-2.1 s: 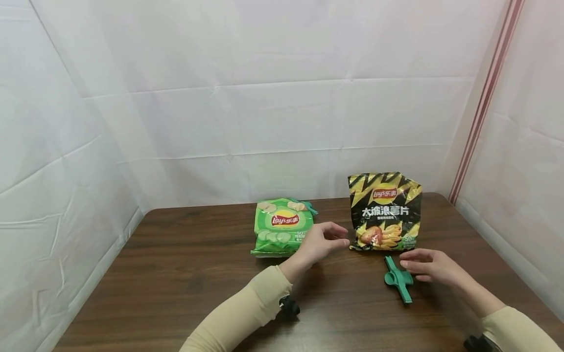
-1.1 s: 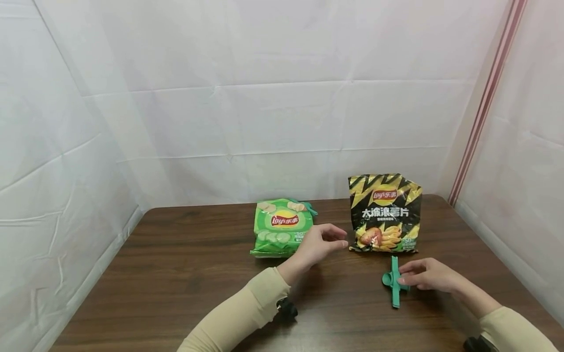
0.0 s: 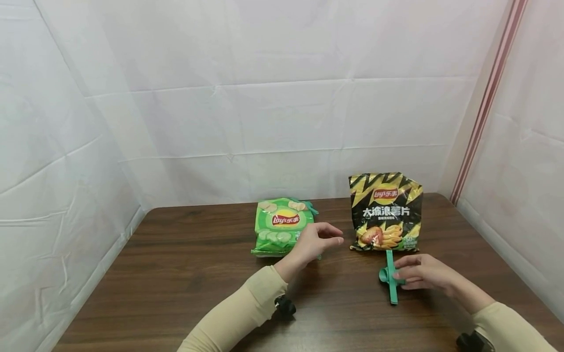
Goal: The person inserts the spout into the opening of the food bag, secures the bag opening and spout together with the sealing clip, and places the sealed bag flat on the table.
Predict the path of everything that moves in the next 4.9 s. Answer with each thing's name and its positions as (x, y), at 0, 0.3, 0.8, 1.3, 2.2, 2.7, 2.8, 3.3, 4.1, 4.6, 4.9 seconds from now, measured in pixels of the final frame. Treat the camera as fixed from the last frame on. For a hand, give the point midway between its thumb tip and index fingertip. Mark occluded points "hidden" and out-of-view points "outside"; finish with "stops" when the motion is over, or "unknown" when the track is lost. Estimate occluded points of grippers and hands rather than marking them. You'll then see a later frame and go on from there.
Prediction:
green sealing clip: (392, 278) (392, 268) (392, 251) (385, 242) (370, 242) (369, 241) (368, 239) (363, 230) (360, 230) stops
green capped spout: (395, 276) (395, 267) (395, 251) (387, 242) (370, 238) (370, 237) (369, 235) (367, 226) stops
left hand: (335, 234) (335, 233) (336, 228) (339, 223) (349, 219) (346, 219) (344, 219) (338, 217) (335, 220) (332, 222) (330, 223)
right hand: (382, 264) (382, 255) (383, 241) (376, 233) (358, 233) (358, 231) (358, 231) (359, 219) (358, 222) stops

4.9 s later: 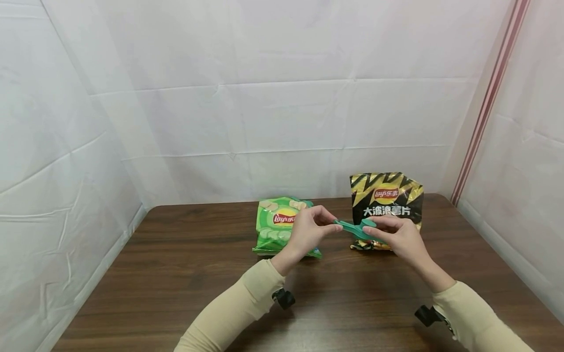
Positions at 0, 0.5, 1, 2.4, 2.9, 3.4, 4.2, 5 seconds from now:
green sealing clip: (359, 231) (358, 232) (356, 232) (364, 267) (365, 271) (371, 268) (377, 268) (376, 271)
green capped spout: (366, 228) (364, 228) (363, 229) (363, 237) (367, 237) (370, 237) (376, 237) (385, 234)
left hand: (331, 222) (329, 223) (331, 227) (332, 260) (337, 268) (343, 274) (349, 276) (347, 265)
right hand: (356, 222) (353, 223) (352, 222) (352, 228) (359, 227) (361, 228) (366, 227) (377, 225)

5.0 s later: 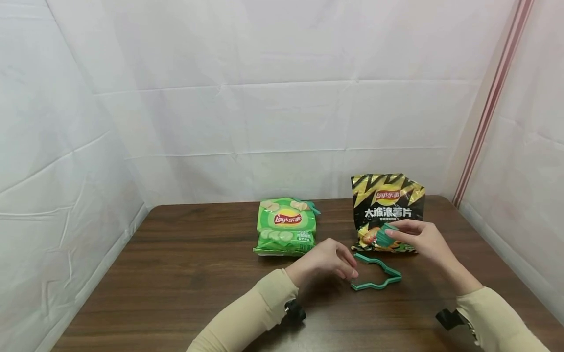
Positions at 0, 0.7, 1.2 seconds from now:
green capped spout: (386, 236) (392, 228) (396, 227)
left hand: (348, 266) (343, 205) (347, 189)
right hand: (377, 226) (386, 219) (389, 218)

